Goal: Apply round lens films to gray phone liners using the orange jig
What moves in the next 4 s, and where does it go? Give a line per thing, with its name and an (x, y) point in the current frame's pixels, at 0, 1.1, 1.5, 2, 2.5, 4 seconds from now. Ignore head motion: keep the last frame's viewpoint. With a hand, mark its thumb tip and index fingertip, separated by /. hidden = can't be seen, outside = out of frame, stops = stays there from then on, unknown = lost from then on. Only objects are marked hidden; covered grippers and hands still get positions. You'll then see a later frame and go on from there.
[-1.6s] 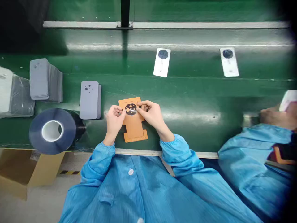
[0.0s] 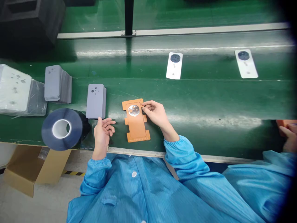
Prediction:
gray phone liner with white face: (95, 101) (134, 118) (136, 119) (136, 119) (136, 119) (126, 112)
round black lens film: (134, 110) hidden hidden hidden hidden (117, 104)
left hand: (101, 117)/(111, 120) (139, 145)/(141, 137) (134, 142)/(142, 133) (134, 142)/(141, 133) (134, 142)/(141, 135) (111, 130)/(111, 123)
right hand: (143, 109)/(142, 106) (143, 117)/(138, 99) (144, 118)/(137, 102) (136, 113)/(135, 103) (131, 118)/(127, 111) (128, 124)/(127, 112)

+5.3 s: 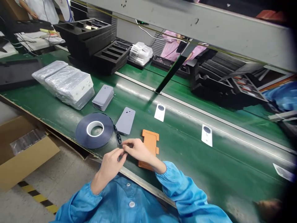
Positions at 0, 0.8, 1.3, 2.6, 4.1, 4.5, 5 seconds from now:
gray phone liner with white face: (125, 120) (125, 120) (125, 120) (125, 120) (125, 120) (125, 120) (139, 127)
round black lens film: hidden (119, 147) (109, 143) (154, 139) (154, 139) (152, 139) (157, 139)
clear carrier strip of lens films: (118, 138) (116, 135) (114, 133) (102, 135) stops
left hand: (124, 154)/(125, 156) (118, 153)/(117, 146) (104, 143)/(104, 143) (148, 138)/(145, 137) (147, 138)/(145, 138) (142, 132)/(140, 138) (148, 142)/(147, 148)
right hand: (124, 147)/(121, 148) (127, 154)/(121, 150) (127, 156)/(121, 150) (157, 141)/(154, 138) (159, 139)/(155, 137) (156, 135)/(152, 137) (155, 130)/(154, 125)

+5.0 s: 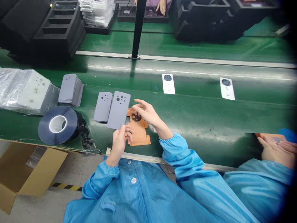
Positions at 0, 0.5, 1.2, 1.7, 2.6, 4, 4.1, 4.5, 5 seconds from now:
gray phone liner with white face: (118, 110) (139, 124) (138, 125) (138, 125) (127, 123) (151, 81) stops
round black lens film: (136, 116) hidden hidden hidden (122, 114) hidden hidden hidden hidden
round black lens film: hidden hidden hidden hidden hidden (108, 145) (108, 145) (111, 143) (98, 140)
clear carrier strip of lens films: (85, 134) (85, 134) (85, 134) (85, 134) (85, 134) (102, 129) stops
left hand: (126, 124)/(131, 128) (141, 148)/(141, 142) (136, 146)/(142, 138) (137, 145)/(142, 137) (122, 131)/(120, 124) (109, 146)/(110, 142) (109, 148)/(110, 141) (114, 146)/(112, 137) (93, 140)/(95, 137)
right hand: (133, 107)/(133, 101) (141, 118)/(137, 110) (136, 124)/(131, 117) (143, 120)/(142, 116) (130, 132)/(130, 122) (109, 144)/(111, 144) (109, 148)/(111, 147) (115, 147)/(112, 146) (118, 144)/(114, 143)

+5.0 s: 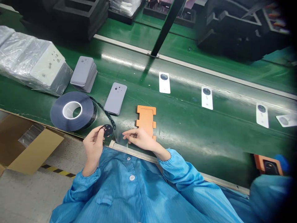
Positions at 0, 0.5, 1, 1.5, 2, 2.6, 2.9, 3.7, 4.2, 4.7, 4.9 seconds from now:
gray phone liner with white face: (116, 98) (116, 98) (116, 98) (116, 98) (116, 98) (116, 98) (116, 98) (116, 98) (121, 104) (132, 113) (139, 115)
round black lens film: (107, 130) (144, 121) (149, 115) (149, 115) (148, 114) (149, 115) (149, 114) (148, 114) (148, 114) hidden hidden
clear carrier strip of lens films: (110, 119) (97, 123) stops
left hand: (103, 129)/(104, 126) (139, 123)/(136, 118) (141, 114)/(139, 114) (143, 114)/(139, 114) (142, 115)/(140, 114) (142, 115)/(139, 116) (143, 114)/(139, 115) (121, 107)/(128, 114) (128, 115)/(134, 116) (140, 125)/(143, 124) (148, 136)/(150, 137)
right hand: (126, 138)/(121, 136) (149, 118)/(146, 117) (154, 112)/(149, 112) (154, 112)/(149, 111) (153, 112)/(149, 111) (153, 115)/(154, 112) (153, 115)/(154, 113) (156, 113)/(155, 113) (153, 111)/(151, 110) (146, 109)/(145, 105) (152, 108)/(153, 97)

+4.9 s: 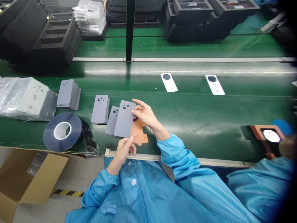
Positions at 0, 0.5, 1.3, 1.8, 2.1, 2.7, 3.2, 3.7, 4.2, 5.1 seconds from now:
gray phone liner with white face: (125, 119) (137, 121) (135, 125) (135, 125) (136, 125) (124, 126) (135, 85) (137, 82) (148, 82) (148, 82)
clear carrier strip of lens films: (88, 136) (88, 136) (88, 136) (88, 136) (88, 136) (88, 136) (88, 136) (97, 139) (96, 131) (87, 131)
left hand: (134, 136)/(139, 137) (138, 147)/(139, 136) (135, 145)/(140, 137) (135, 145)/(139, 137) (136, 143)/(135, 132) (120, 130)/(116, 124) (84, 146)/(85, 143) (93, 144)/(97, 143) (103, 142)/(101, 137) (107, 135)/(108, 131)
right hand: (131, 110)/(132, 100) (143, 115)/(140, 107) (137, 122)/(134, 111) (131, 125)/(130, 117) (138, 126)/(139, 120) (129, 135)/(127, 124) (138, 90)/(138, 87) (137, 91)/(140, 88) (100, 143)/(101, 145) (112, 132)/(112, 131)

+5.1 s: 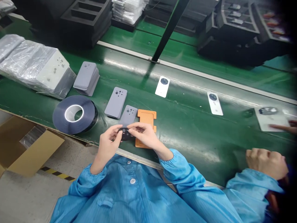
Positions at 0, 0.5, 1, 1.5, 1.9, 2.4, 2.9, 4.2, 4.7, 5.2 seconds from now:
gray phone liner with white face: (129, 116) (129, 116) (129, 116) (129, 116) (129, 116) (129, 116) (124, 120) (151, 128) (150, 126) (148, 128)
round black lens film: (124, 133) (148, 119) (149, 119) (149, 118) (149, 118) (149, 118) (149, 118) hidden hidden hidden
left hand: (122, 131)/(122, 127) (140, 121)/(138, 119) (143, 119)/(140, 118) (143, 119)/(140, 119) (143, 119)/(140, 119) (140, 118)/(137, 118) (123, 131)/(116, 124) (149, 149)/(153, 135) (147, 147)/(153, 135) (145, 148)/(151, 139)
right hand: (128, 130)/(125, 128) (152, 117)/(150, 116) (153, 117)/(149, 115) (153, 116)/(153, 113) (153, 118)/(155, 112) (156, 119)/(155, 112) (159, 118)/(157, 113) (163, 124)/(160, 112) (162, 122)/(160, 112) (154, 124)/(155, 113)

